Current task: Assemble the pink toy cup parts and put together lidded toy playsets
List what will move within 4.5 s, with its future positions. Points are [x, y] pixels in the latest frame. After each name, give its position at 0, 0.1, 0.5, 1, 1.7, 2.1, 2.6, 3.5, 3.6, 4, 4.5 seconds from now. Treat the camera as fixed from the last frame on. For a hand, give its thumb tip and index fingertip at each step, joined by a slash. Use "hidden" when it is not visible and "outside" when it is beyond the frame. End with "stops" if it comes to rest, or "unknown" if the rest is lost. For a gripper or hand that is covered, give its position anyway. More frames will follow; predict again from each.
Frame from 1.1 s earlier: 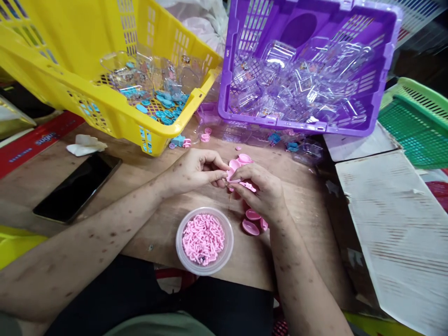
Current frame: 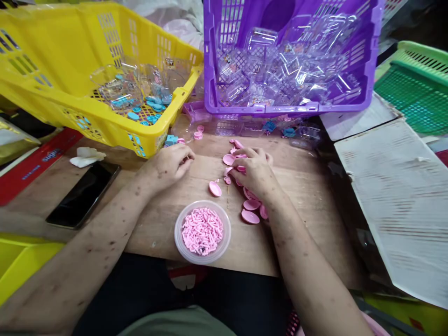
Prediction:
pink oval toy shell: hidden [244, 169] [238, 161] [230, 166] [233, 167] [232, 166] [199, 159] hidden hidden hidden hidden
pink oval toy shell: hidden hidden hidden hidden hidden hidden [254, 164] [234, 161] [233, 164] [236, 161] [231, 167]
left hand: [192, 161]/[193, 163] [197, 158]/[199, 157] [226, 157]/[225, 147] [224, 163]/[230, 161] [225, 167]/[230, 166] [224, 168]/[227, 172] [207, 159]/[210, 158] [228, 154]/[229, 154] [229, 155]/[230, 153] [230, 155]/[231, 150] [228, 161]/[228, 157]
right hand: [228, 169]/[230, 170] [231, 166]/[237, 173] [231, 164]/[234, 150] [224, 163]/[230, 164] [228, 163]/[234, 167] [227, 162]/[233, 166] [241, 161]/[237, 154] [231, 168]/[230, 161] [229, 170]/[228, 165] [231, 168]/[230, 167] [226, 170]/[227, 171]

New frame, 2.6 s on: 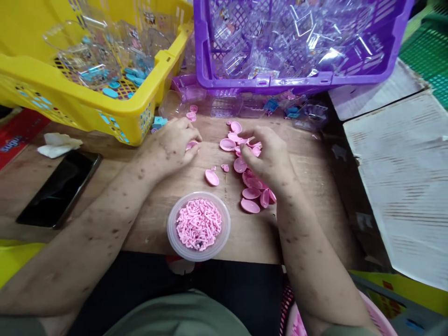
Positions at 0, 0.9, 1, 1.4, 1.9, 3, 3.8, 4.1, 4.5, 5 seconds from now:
pink oval toy shell: [255, 149] [232, 147] [231, 150] [234, 147] [229, 154] [231, 154] [199, 147] stops
pink oval toy shell: hidden hidden hidden hidden hidden hidden [244, 147] [244, 148] [238, 149] [228, 162]
small pink plastic peg: hidden hidden hidden hidden hidden hidden hidden hidden [215, 201] [217, 152]
left hand: [201, 145]/[204, 144] [225, 138]/[226, 138] [227, 139]/[227, 137] [227, 140]/[229, 133] [225, 147]/[226, 142] [226, 150]/[222, 152] [213, 207]/[219, 204] [206, 218]/[203, 222] [213, 202]/[205, 211] [210, 152]/[223, 155]
right hand: [240, 146]/[235, 138] [229, 155]/[227, 147] [227, 157]/[225, 152] [229, 154]/[228, 153] [223, 158]/[225, 158] [216, 158]/[225, 158] [247, 151]/[238, 152] [236, 152]/[232, 146] [232, 155]/[231, 155] [219, 174]/[221, 170]

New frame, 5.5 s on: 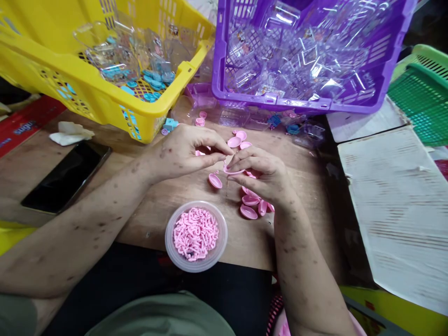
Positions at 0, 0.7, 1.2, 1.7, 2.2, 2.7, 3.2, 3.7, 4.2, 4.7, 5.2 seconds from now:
pink oval toy shell: [234, 169] [234, 167] [207, 154] hidden hidden hidden hidden hidden hidden hidden hidden
left hand: [223, 156]/[233, 157] [225, 159]/[234, 161] [218, 168]/[216, 167] [225, 164]/[231, 162] [224, 175]/[224, 170] [231, 172]/[230, 171] [232, 170]/[228, 169] [239, 168]/[231, 156] [232, 159]/[227, 149] [228, 159]/[228, 151] [225, 151]/[222, 146]
right hand: [225, 178]/[227, 177] [226, 174]/[225, 170] [243, 169]/[244, 167] [226, 171]/[227, 167] [223, 173]/[223, 169] [224, 171]/[227, 168] [225, 171]/[229, 158] [231, 171]/[232, 156] [233, 168]/[232, 157] [231, 171]/[231, 172] [229, 170]/[231, 170]

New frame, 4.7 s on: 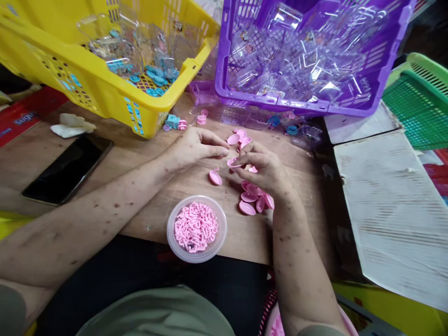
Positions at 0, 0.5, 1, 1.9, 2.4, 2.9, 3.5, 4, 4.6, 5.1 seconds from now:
pink oval toy shell: [234, 163] [235, 162] [233, 162] [235, 163] [230, 153] [215, 155] [215, 155] hidden hidden hidden
pink oval toy shell: hidden hidden hidden hidden hidden [244, 149] [242, 155] [237, 159] [235, 163] [234, 164]
small pink plastic peg: hidden hidden hidden hidden hidden hidden [218, 204] [227, 148] [229, 158] [228, 161]
left hand: [230, 155]/[229, 148] [227, 148]/[224, 143] [228, 147]/[226, 141] [231, 159]/[230, 155] [224, 152]/[225, 152] [208, 211]/[209, 210] [215, 198]/[218, 205] [233, 145]/[229, 141] [234, 153]/[234, 150] [236, 161]/[230, 157]
right hand: [232, 168]/[231, 168] [231, 167]/[232, 167] [229, 169]/[232, 168] [229, 167]/[231, 167] [254, 148]/[257, 137] [242, 154]/[242, 152] [246, 161]/[236, 155] [232, 163]/[229, 160] [229, 169]/[228, 167] [228, 170]/[227, 169]

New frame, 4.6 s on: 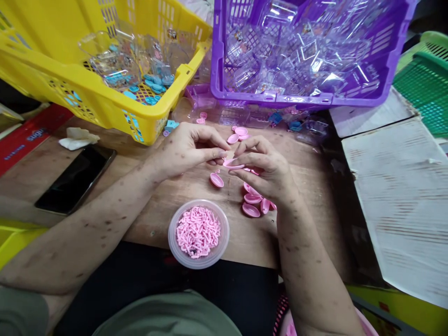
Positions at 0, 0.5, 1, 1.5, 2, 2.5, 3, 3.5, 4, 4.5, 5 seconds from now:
pink oval toy shell: [233, 165] [232, 166] [211, 159] hidden hidden hidden hidden hidden hidden hidden hidden
pink oval toy shell: hidden hidden [242, 165] [248, 158] [245, 161] [242, 162] [241, 164] [233, 143] [217, 152] hidden hidden
left hand: [231, 155]/[231, 152] [233, 163]/[228, 160] [206, 157]/[208, 156] [225, 160]/[225, 164] [238, 155]/[235, 149] [233, 159]/[234, 155] [234, 161]/[234, 159] [227, 145]/[229, 143] [227, 153]/[228, 152] [228, 152]/[226, 154] [237, 142]/[232, 136]
right hand: [228, 172]/[226, 169] [226, 173]/[226, 172] [245, 159]/[247, 154] [246, 158]/[241, 157] [237, 166]/[241, 166] [235, 167]/[238, 166] [235, 169]/[238, 168] [242, 159]/[244, 141] [245, 164]/[241, 165] [242, 165]/[237, 166] [252, 149]/[255, 148]

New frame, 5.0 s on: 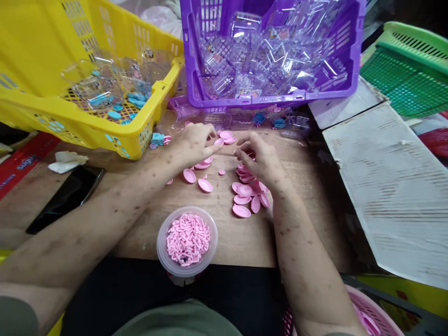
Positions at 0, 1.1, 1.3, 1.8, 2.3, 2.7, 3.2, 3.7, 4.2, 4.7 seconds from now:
pink oval toy shell: [219, 143] [213, 150] [215, 155] [217, 153] [218, 151] [218, 152] [218, 154] [218, 167] [217, 159] [195, 150]
left hand: [221, 147]/[216, 142] [218, 159]/[215, 149] [220, 164]/[218, 155] [214, 158]/[225, 146] [219, 158]/[232, 139] [220, 163]/[228, 145] [222, 161]/[232, 151] [212, 173]/[234, 166] [213, 164]/[226, 155] [196, 149]/[202, 143]
right hand: [236, 152]/[238, 151] [219, 148]/[224, 150] [215, 149]/[222, 154] [219, 147]/[227, 154] [219, 149]/[229, 154] [221, 152]/[222, 155] [222, 151]/[225, 159] [219, 172]/[229, 175] [234, 147]/[235, 156] [236, 153]/[229, 142]

